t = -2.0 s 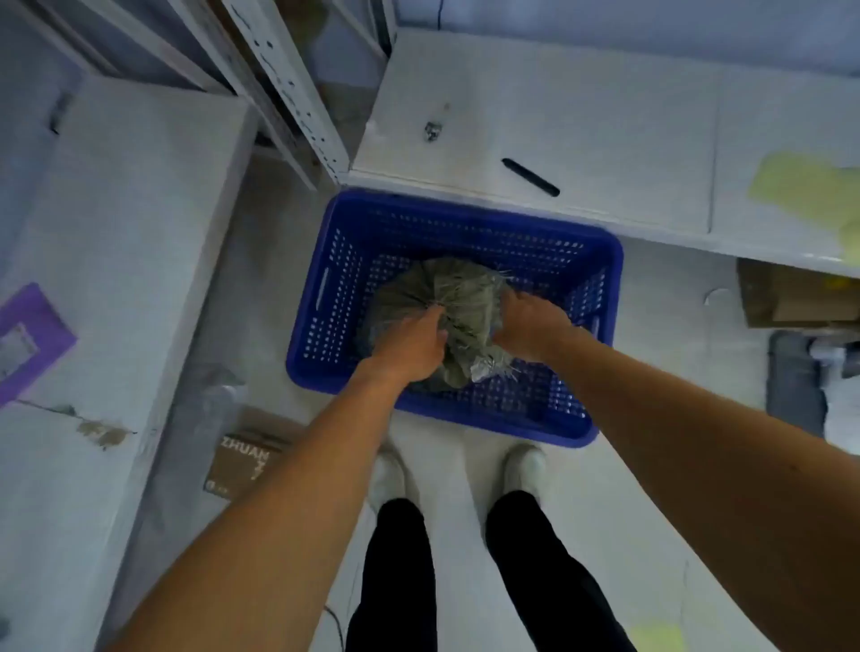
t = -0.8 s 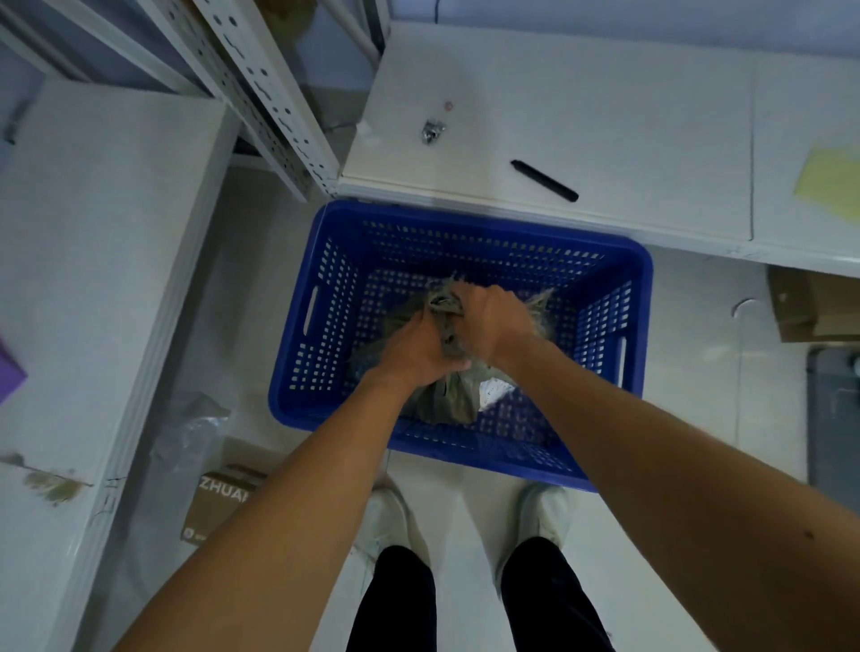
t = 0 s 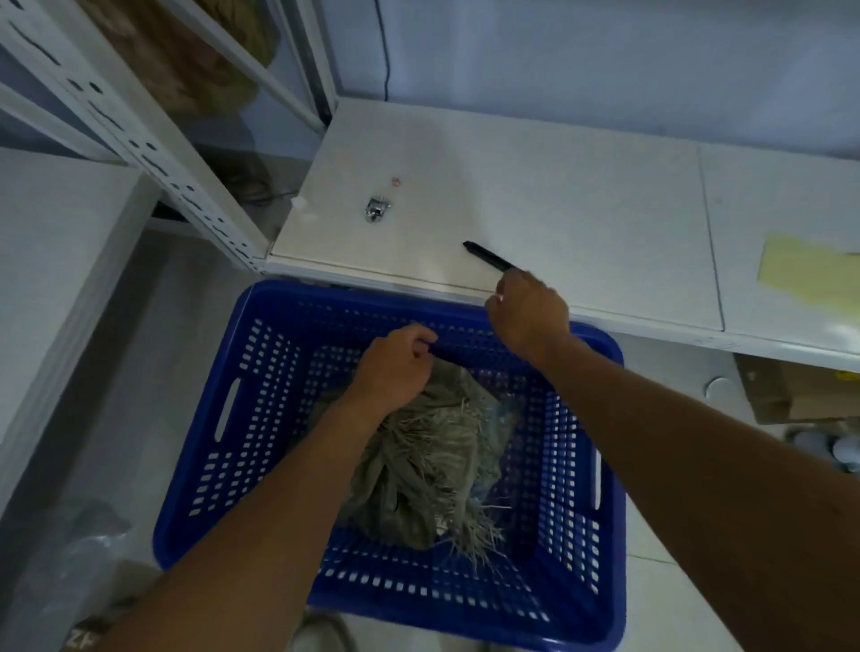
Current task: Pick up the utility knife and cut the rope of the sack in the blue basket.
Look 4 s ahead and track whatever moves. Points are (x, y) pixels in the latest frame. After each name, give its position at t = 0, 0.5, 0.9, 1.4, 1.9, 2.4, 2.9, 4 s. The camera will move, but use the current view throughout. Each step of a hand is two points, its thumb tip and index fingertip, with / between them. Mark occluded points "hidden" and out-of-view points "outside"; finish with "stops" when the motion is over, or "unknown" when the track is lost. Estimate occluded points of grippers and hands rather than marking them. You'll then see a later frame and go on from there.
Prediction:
green woven sack: (423, 457) (423, 457) (423, 457) (423, 457) (423, 457) (423, 457) (423, 457) (396, 461)
black utility knife: (492, 258) (498, 264) (492, 266) (420, 431) (389, 448) (408, 474) (446, 458) (435, 400)
left hand: (426, 352)/(435, 338) (449, 316)/(454, 305) (461, 317)/(465, 321) (426, 414)/(433, 423) (401, 449)/(414, 450) (416, 460)/(432, 462) (429, 441)/(446, 437) (430, 460)/(420, 434)
right hand: (496, 292)/(507, 288) (523, 285)/(527, 274) (509, 292)/(516, 300) (430, 474)/(442, 466) (399, 487)/(381, 491) (411, 489)/(393, 517) (443, 470)/(426, 477) (435, 416)/(430, 423)

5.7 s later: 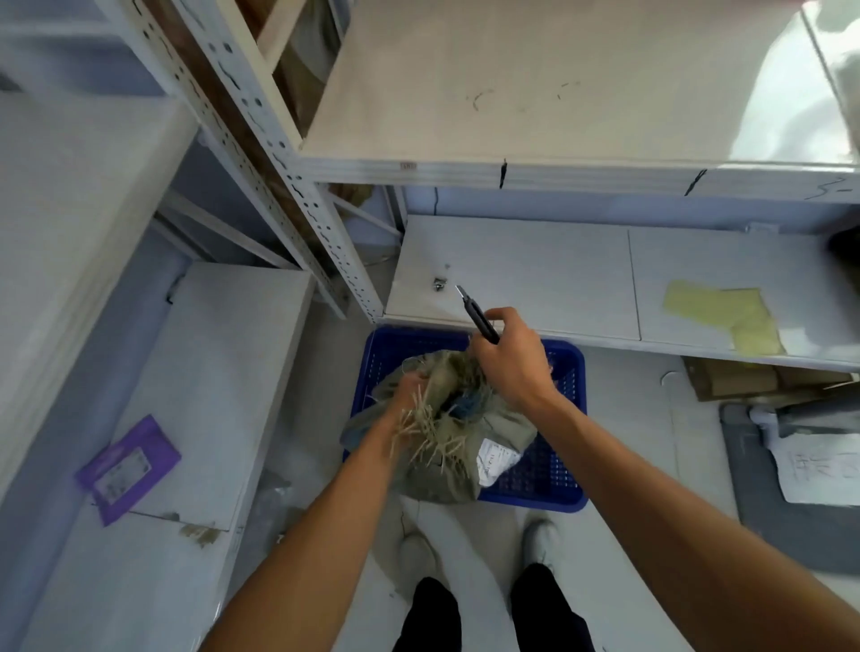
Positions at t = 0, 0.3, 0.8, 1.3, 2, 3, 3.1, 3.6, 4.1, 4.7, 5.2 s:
green woven sack: (441, 428) (453, 417) (500, 443) (458, 525) (498, 541) (465, 472) (464, 472) (454, 449) (461, 443) (458, 425) (461, 434)
black utility knife: (480, 320) (501, 302) (494, 331) (493, 384) (508, 385) (475, 394) (475, 392) (456, 376) (462, 373) (509, 398) (496, 411)
left hand: (425, 389)/(444, 394) (464, 388)/(460, 367) (456, 408)/(477, 373) (428, 437)/(455, 416) (496, 492)/(521, 472) (473, 388)/(460, 411) (472, 381)/(460, 407) (449, 369)/(458, 392) (455, 369)/(456, 384) (445, 370)/(447, 385) (451, 379)/(458, 384)
right hand: (476, 331)/(488, 311) (498, 313)/(515, 306) (488, 346)/(492, 356) (482, 414)/(480, 416) (481, 421)/(481, 434) (467, 411)/(483, 398) (463, 406)/(481, 393) (450, 392)/(467, 380) (448, 386)/(462, 374) (494, 399)/(483, 410) (484, 401)/(483, 396)

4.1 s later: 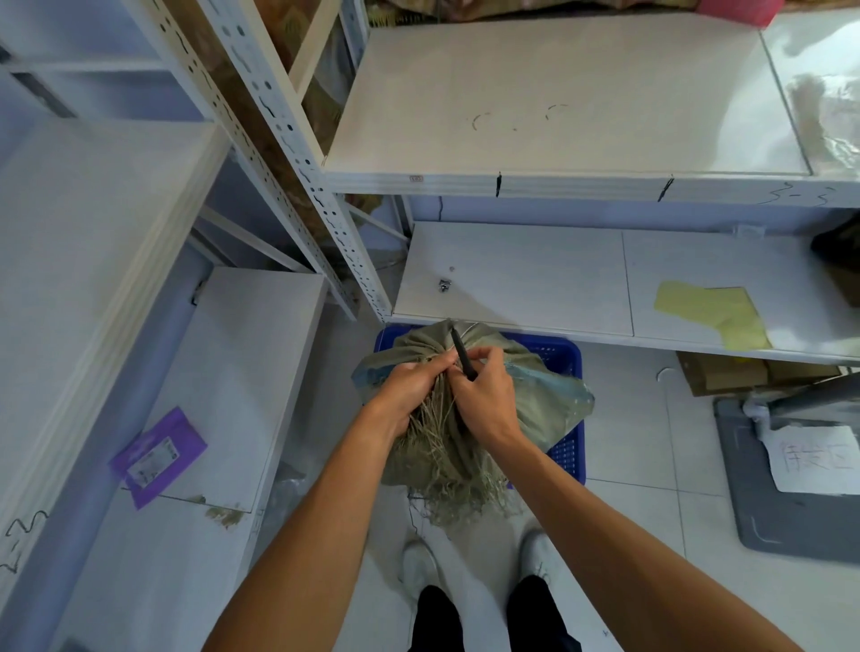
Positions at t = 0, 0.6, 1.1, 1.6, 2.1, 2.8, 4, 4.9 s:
black utility knife: (464, 355) (503, 374) (492, 384) (494, 383) (485, 386) (476, 384) (481, 374) (536, 339)
white tie cord: hidden (453, 364) (453, 364) (453, 364) (453, 364) (453, 364) (453, 364) (396, 358)
left hand: (458, 352)/(459, 366) (449, 352)/(451, 366) (455, 358)/(460, 364) (458, 367)/(464, 372) (457, 374)/(461, 378) (456, 373)/(455, 376) (432, 382)/(437, 372) (398, 388)/(405, 380)
right hand: (452, 365)/(464, 355) (490, 375)/(481, 384) (482, 375)/(482, 373) (488, 376)/(486, 379) (477, 381)/(484, 372) (469, 378)/(477, 378) (461, 371)/(478, 368) (531, 340)/(549, 350)

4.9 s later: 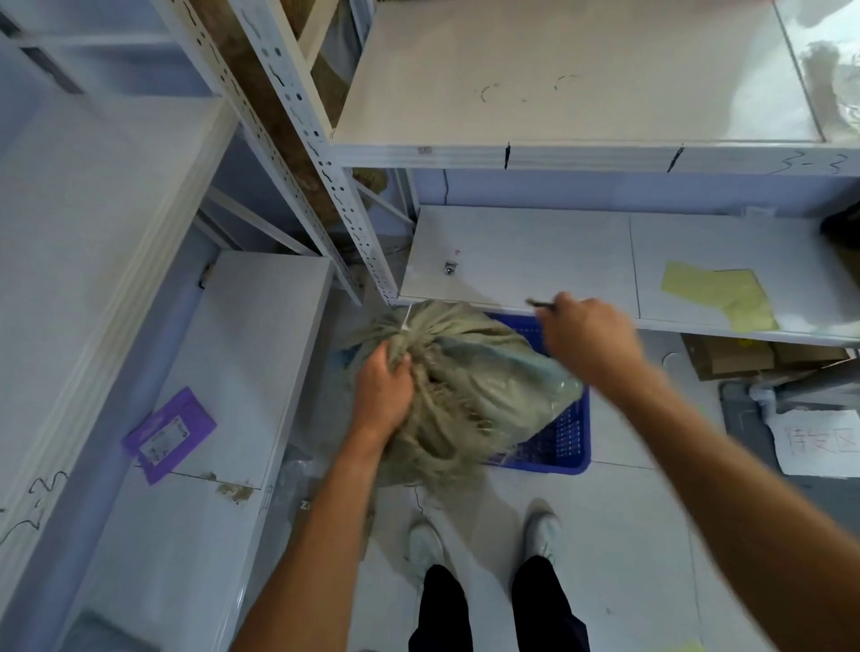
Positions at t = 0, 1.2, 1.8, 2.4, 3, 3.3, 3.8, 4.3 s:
green woven sack: (457, 387) (442, 387) (443, 386) (435, 372) (474, 351) (490, 354) (492, 357) (492, 363)
black utility knife: (544, 305) (451, 307) (453, 326) (461, 301) (504, 296) (511, 294) (507, 295) (516, 295)
white tie cord: (407, 319) (396, 305) (399, 292) (404, 289) (461, 291) (480, 297) (482, 302) (479, 307)
left hand: (407, 354)/(414, 348) (430, 338)/(437, 340) (431, 332)/(436, 333) (431, 329)/(439, 329) (468, 329)/(473, 331) (483, 323)/(488, 330) (488, 332)/(492, 336) (485, 339)/(490, 342)
right hand: (539, 305)/(557, 316) (455, 323)/(446, 334) (456, 351)/(445, 343) (476, 310)/(468, 318) (513, 308)/(507, 310) (514, 308)/(509, 313) (520, 301)/(519, 306) (531, 310)/(529, 312)

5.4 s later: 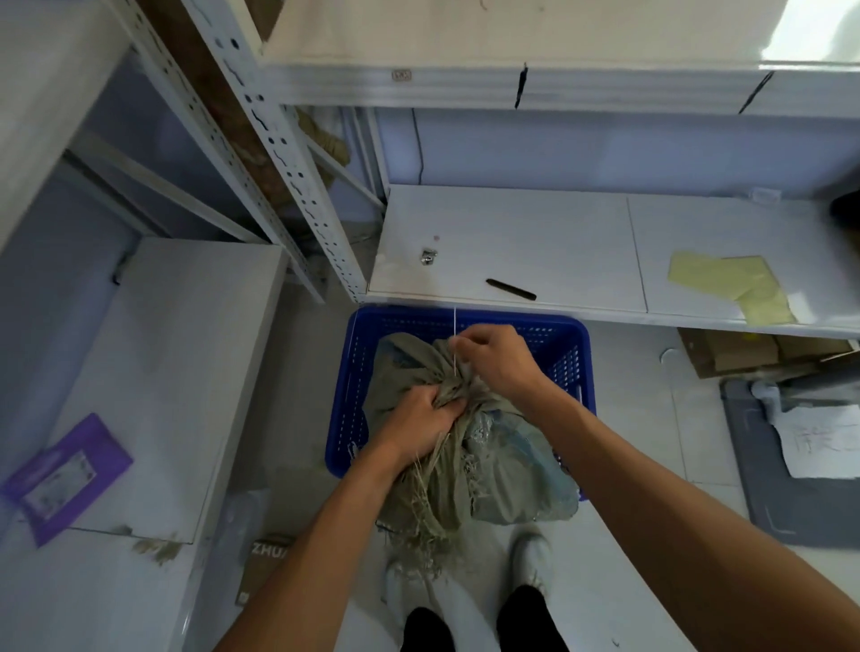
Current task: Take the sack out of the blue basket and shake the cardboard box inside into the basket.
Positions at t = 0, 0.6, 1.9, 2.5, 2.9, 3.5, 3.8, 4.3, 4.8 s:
green woven sack: (464, 444) (468, 438) (448, 433) (437, 413) (467, 406) (495, 390) (497, 392) (516, 425) (500, 412)
left hand: (467, 392)/(475, 401) (451, 390)/(452, 394) (434, 361)/(444, 382) (331, 409)/(334, 404) (371, 375)/(381, 383) (564, 375)/(512, 389) (554, 412)/(470, 424) (498, 341)/(490, 344) (503, 319)/(467, 284)
right hand: (454, 335)/(450, 350) (506, 390)/(504, 409) (448, 390)/(445, 363) (550, 356)/(534, 362) (533, 351)/(516, 355) (557, 334)/(542, 340) (550, 332)/(535, 341) (525, 357)/(521, 367) (522, 395)/(525, 336)

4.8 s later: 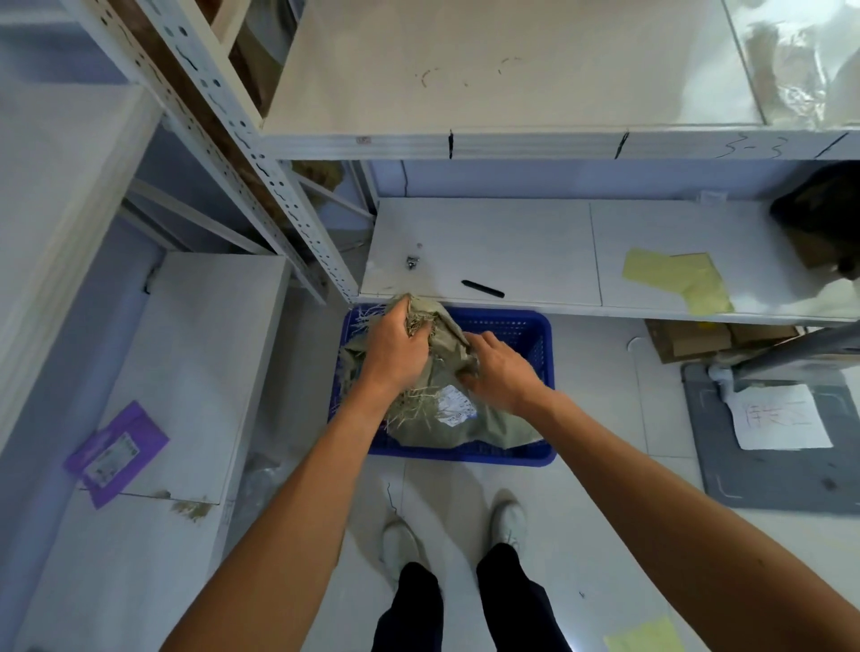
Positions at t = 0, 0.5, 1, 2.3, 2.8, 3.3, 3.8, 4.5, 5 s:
green woven sack: (437, 383) (446, 363) (437, 355) (452, 393) (447, 409) (442, 404) (440, 367) (443, 367) (458, 358)
left hand: (430, 317)/(409, 293) (423, 277)/(426, 266) (387, 263)/(385, 248) (352, 369)/(356, 377) (402, 376)/(417, 349) (438, 346)/(437, 365) (414, 318)/(415, 319) (391, 322)/(389, 344) (425, 328)/(421, 345)
right hand: (456, 372)/(462, 329) (507, 437)/(529, 401) (551, 386)/(553, 374) (498, 343)/(491, 333) (461, 355)/(451, 345) (433, 332)/(437, 298) (488, 379)/(493, 391) (489, 351)/(492, 360) (512, 354)/(509, 362)

